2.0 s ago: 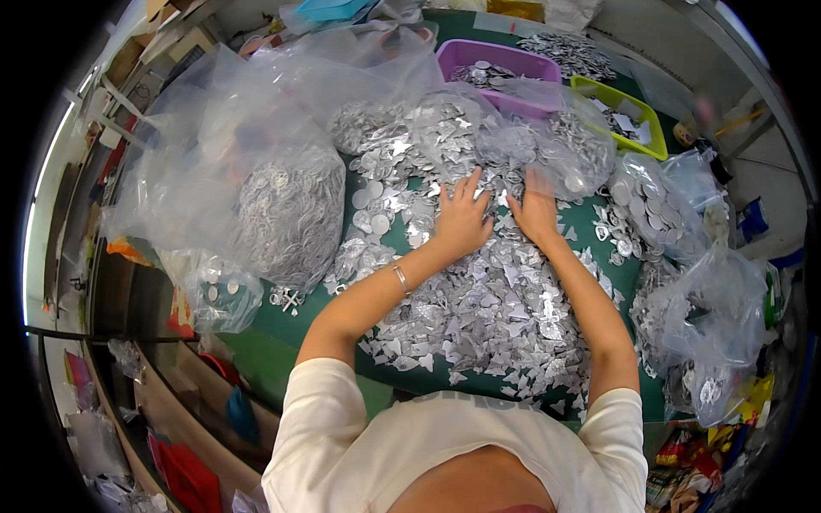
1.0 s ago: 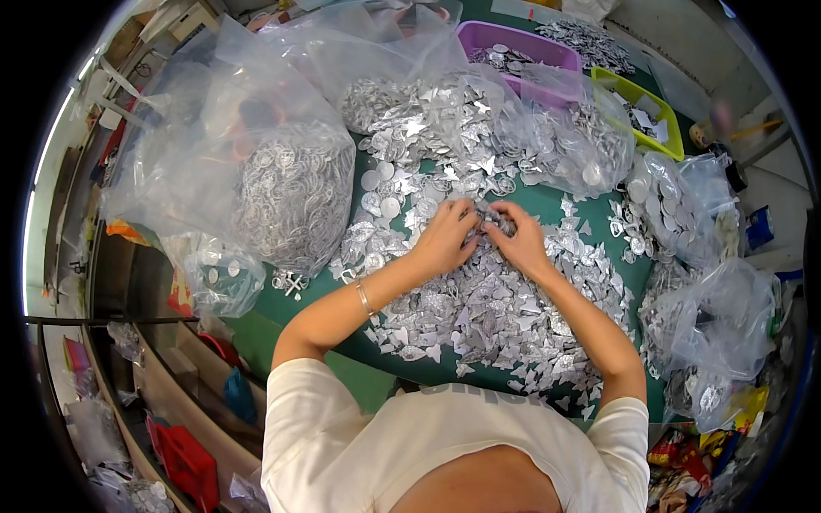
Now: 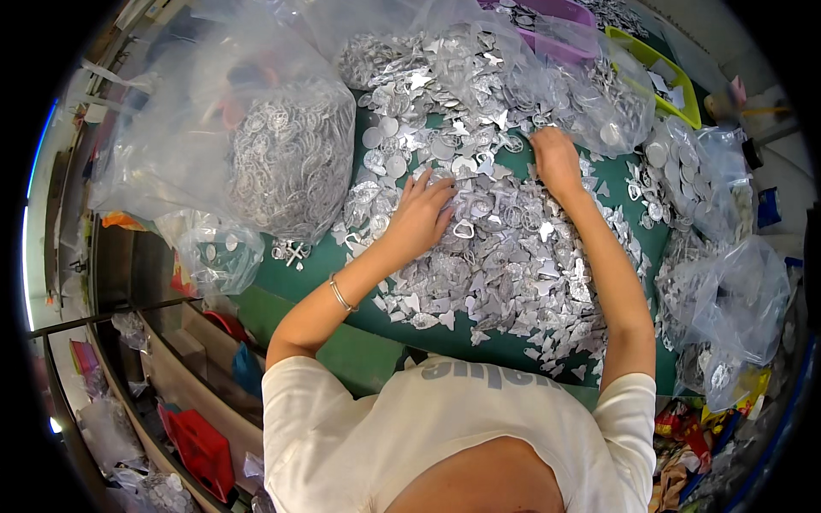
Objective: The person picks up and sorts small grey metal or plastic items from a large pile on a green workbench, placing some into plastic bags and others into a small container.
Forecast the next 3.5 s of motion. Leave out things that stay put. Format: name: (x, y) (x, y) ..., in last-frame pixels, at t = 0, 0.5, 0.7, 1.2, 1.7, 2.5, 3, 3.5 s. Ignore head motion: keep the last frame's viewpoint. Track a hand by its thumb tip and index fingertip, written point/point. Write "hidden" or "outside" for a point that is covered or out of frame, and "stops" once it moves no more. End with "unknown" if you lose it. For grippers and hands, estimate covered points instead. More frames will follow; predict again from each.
small silver ring-shaped pieces: (463, 230) (447, 227) (441, 227) (425, 224) (431, 220) (443, 184) hidden hidden
left hand: (449, 210)/(454, 194) (489, 214)/(497, 188) (470, 208)/(478, 188) (419, 211)/(422, 194) (433, 222)/(436, 209) (441, 186)/(450, 175) (453, 207)/(459, 188) (445, 271)/(467, 255)
right hand: (535, 142)/(535, 138) (537, 229)/(535, 211) (543, 231)/(543, 215) (522, 219)/(539, 210) (546, 240)/(555, 225) (558, 205)/(558, 204) (598, 236)/(591, 233) (569, 257)/(558, 247)

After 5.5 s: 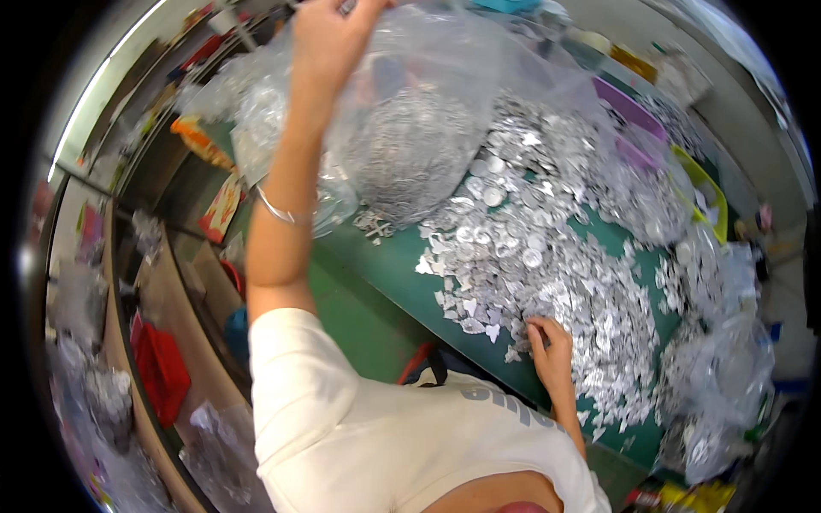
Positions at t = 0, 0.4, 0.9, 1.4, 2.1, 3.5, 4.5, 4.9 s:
clear plastic bag of mixed metal pieces: (584, 147) (584, 147) (578, 146) (591, 124) (585, 101) (574, 127) (580, 127) (576, 95)
pile of flat silver metal pieces: (545, 289) (545, 289) (545, 289) (545, 289) (545, 289) (547, 262) (557, 262) (557, 262)
left hand: outside/(373, 11) (391, 20)/(401, 2) (564, 173)/(541, 190) (567, 117)/(568, 141) (576, 50)/(588, 73) (557, 186)/(553, 177) (580, 138)/(576, 166) (554, 39)/(569, 61)
right hand: (529, 329)/(528, 323) (567, 280)/(593, 248) (587, 188)/(603, 174) (624, 153)/(623, 154) (606, 124)/(604, 127) (560, 199)/(569, 189) (608, 174)/(611, 179) (641, 105)/(633, 111)

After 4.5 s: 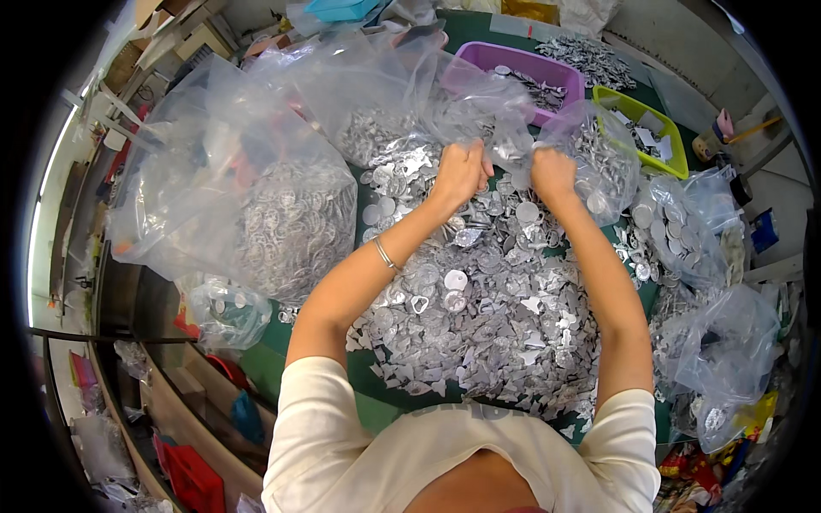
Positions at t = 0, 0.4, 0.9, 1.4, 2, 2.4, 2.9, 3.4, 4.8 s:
clear plastic bag of mixed metal pieces: (481, 115) (464, 80) (475, 132) stops
pile of flat silver metal pieces: (481, 310) (481, 310) (481, 310) (486, 323) (489, 322) (492, 317) (490, 324) (508, 311) (508, 311)
left hand: (476, 138)/(483, 173) (400, 34)/(428, 51) (472, 150)/(482, 157) (487, 253)/(473, 225) (482, 287)/(490, 255) (463, 334)/(476, 319) (486, 258)/(484, 240) (465, 270)/(458, 258) (501, 372)/(499, 337)
right hand: (532, 155)/(539, 159) (545, 62)/(538, 73) (543, 161)/(533, 164) (506, 244)/(515, 226) (491, 297)/(491, 278) (483, 356)/(478, 344) (516, 249)/(515, 228) (516, 290)/(518, 275) (509, 369)/(507, 364)

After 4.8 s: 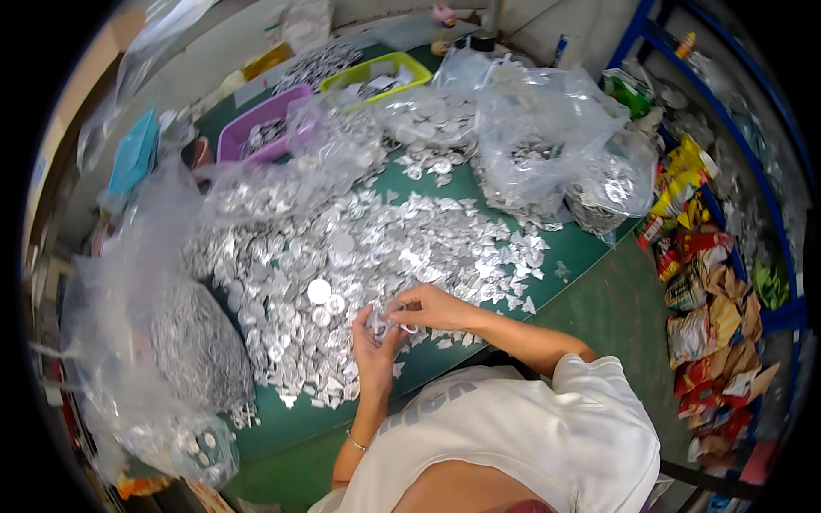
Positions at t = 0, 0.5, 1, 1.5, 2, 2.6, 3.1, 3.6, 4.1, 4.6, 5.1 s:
pile of flat silver metal pieces: (366, 276) (366, 276) (366, 276) (366, 276) (349, 298) (335, 308) (319, 315) stops
small silver metal charms: (400, 323) (507, 247) (619, 86) hidden hidden hidden hidden hidden hidden hidden hidden
handful of round silver discs: hidden hidden hidden hidden hidden hidden (372, 269) (393, 265) (360, 286) (379, 283) (390, 304)
handful of round silver discs: hidden hidden hidden hidden hidden hidden hidden (293, 340) (313, 337) (294, 362) (327, 344)
left hand: (394, 327)/(372, 306) (422, 314)/(429, 285) (367, 320)/(367, 302) (339, 288)/(310, 265) (341, 327)/(322, 298) (350, 366)/(341, 343) (328, 328)/(314, 319) (285, 340)/(285, 334) (326, 345)/(310, 330) (280, 346)/(291, 345) (331, 334)/(328, 331)
right hand: (392, 319)/(393, 318) (507, 244)/(506, 232) (610, 80)/(611, 76) (373, 258)/(361, 237) (348, 293)/(347, 283) (331, 266)/(327, 256) (362, 283)/(365, 269) (380, 259)/(372, 253) (357, 297)/(345, 288) (369, 275)/(362, 272) (370, 287)/(372, 291)

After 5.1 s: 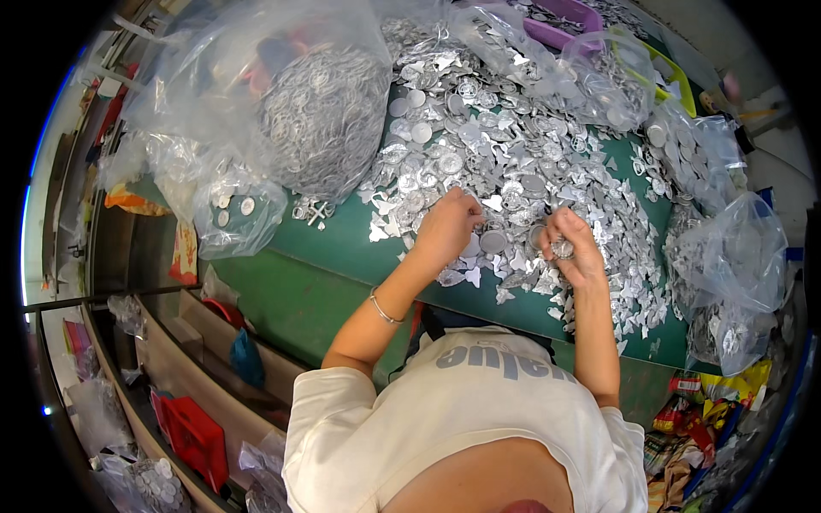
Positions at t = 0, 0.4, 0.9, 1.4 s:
handful of round silver discs: (561, 245) (547, 188) (574, 181) (522, 247)
handful of round silver discs: (464, 218) (445, 222) (432, 228) (443, 225)
left hand: (478, 215)/(476, 209) (432, 198)/(443, 195) (431, 212)/(434, 204) (455, 230)/(445, 207)
right hand: (561, 216)/(556, 221) (535, 190)/(539, 180) (579, 165)/(571, 162) (513, 226)/(504, 221)

